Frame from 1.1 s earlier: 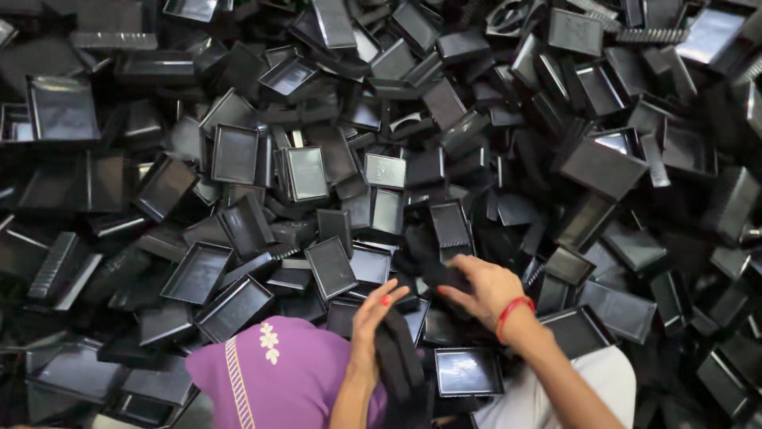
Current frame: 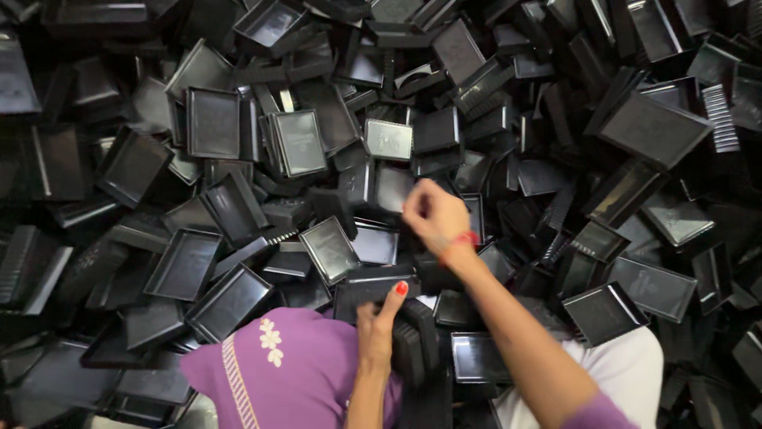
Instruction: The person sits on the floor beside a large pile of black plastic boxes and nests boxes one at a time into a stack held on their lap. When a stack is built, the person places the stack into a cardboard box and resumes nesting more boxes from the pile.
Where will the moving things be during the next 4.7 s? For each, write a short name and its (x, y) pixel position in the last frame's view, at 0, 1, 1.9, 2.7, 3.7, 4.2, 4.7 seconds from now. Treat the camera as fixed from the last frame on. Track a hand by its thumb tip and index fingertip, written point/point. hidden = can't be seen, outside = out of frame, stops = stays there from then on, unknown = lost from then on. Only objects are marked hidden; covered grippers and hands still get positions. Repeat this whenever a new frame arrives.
stack of nested black plastic boxes: (414, 343) (415, 366) (411, 368) (385, 358) (410, 356) (397, 346) hidden
black plastic box: (374, 292) (398, 293) hidden hidden hidden hidden hidden
black plastic box: (391, 188) (441, 232) (426, 306) hidden hidden hidden hidden
left hand: (403, 281)/(402, 283) (414, 300)/(412, 278) (428, 319)/(435, 308) (316, 316)/(347, 292) (392, 355)/(346, 315) (397, 395)/(323, 325) unknown
right hand: (404, 210)/(412, 207) (447, 214)/(433, 190) (424, 316)/(414, 277) (400, 391)/(396, 310) (405, 362)/(398, 301) (409, 274)/(394, 249) (414, 279)/(396, 258)

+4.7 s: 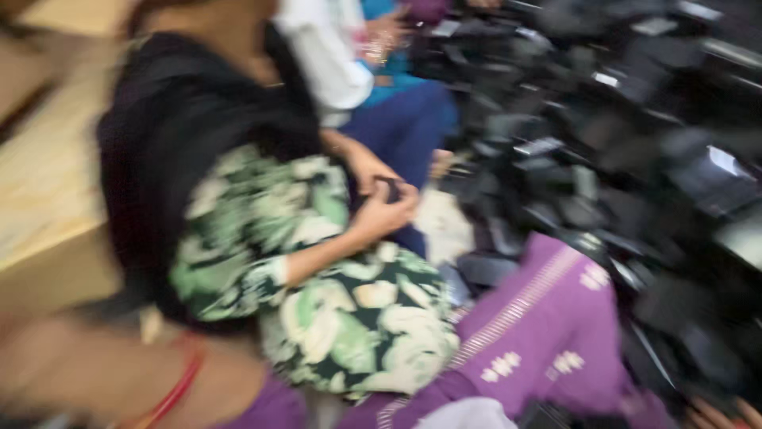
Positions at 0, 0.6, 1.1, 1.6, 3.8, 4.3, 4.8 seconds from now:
left hand: (295, 132)/(304, 105) (447, 202)/(450, 212) (456, 194)/(456, 193) (600, 191)/(600, 184) unknown
right hand: (713, 376)/(712, 355) outside outside outside/(715, 427) outside/(697, 415) (678, 419)/(689, 406) outside/(748, 425)

